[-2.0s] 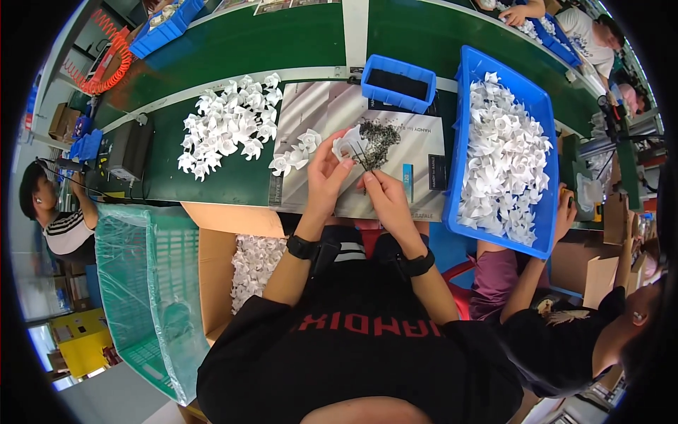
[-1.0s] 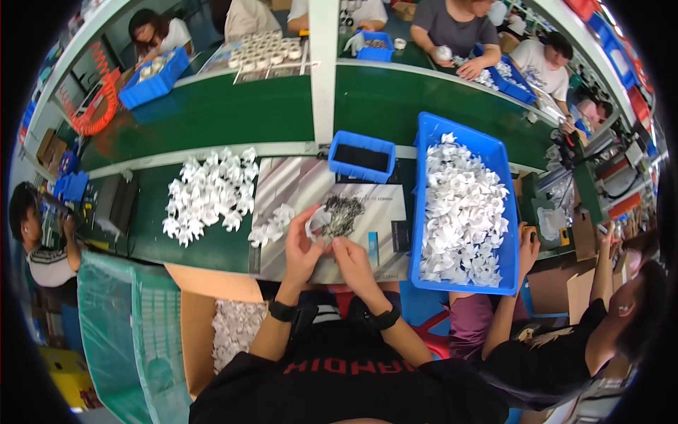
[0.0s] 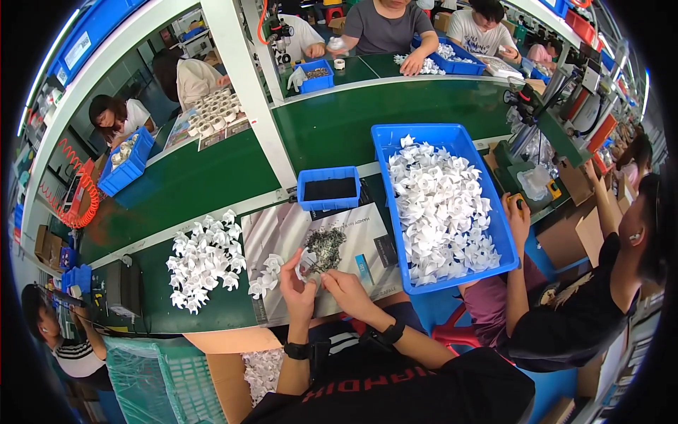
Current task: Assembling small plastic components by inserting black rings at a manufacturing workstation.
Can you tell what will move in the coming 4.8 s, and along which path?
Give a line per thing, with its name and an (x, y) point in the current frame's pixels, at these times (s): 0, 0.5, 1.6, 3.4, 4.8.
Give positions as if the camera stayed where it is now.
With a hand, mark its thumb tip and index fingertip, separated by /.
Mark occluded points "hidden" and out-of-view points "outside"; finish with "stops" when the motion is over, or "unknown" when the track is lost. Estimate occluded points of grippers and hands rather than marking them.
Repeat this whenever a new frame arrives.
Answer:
thin black pins: (317, 270) (320, 268) (316, 263) (317, 263) (306, 261)
right hand: (324, 276)/(325, 283) (324, 276)/(328, 283) (323, 272)/(330, 280) (321, 269)/(328, 279) (312, 269)/(316, 276)

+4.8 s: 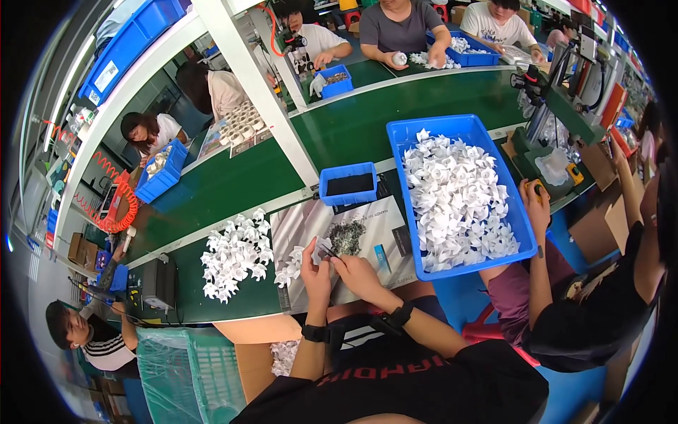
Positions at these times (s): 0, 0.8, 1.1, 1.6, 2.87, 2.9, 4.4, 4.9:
white flower-shaped plastic component: (321, 250) (321, 248) (320, 250) (318, 249) (324, 248) (325, 249) (326, 246) (339, 255)
left hand: (325, 261)/(316, 239) (324, 262)/(315, 238) (323, 262)/(314, 239) (321, 261)/(310, 239) (329, 261)/(318, 239) (329, 262)/(319, 240) (330, 260)/(320, 235) (336, 270)/(321, 258)

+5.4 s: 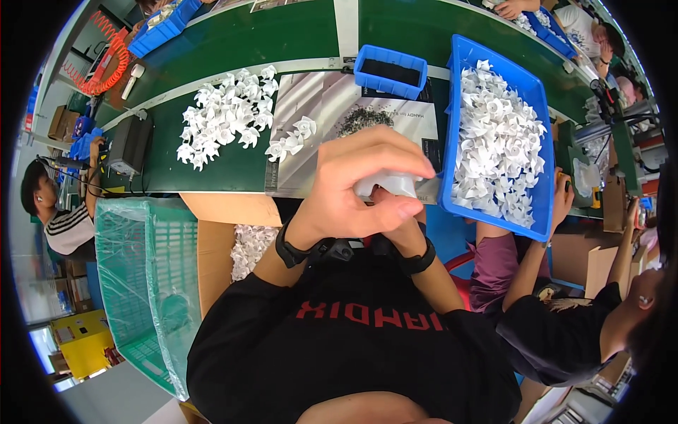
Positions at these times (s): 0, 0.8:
white flower-shaped plastic component: (388, 184) (408, 184)
left hand: (417, 203)/(422, 174) (436, 197)/(440, 179)
right hand: (362, 181)/(356, 166) (389, 190)/(383, 182)

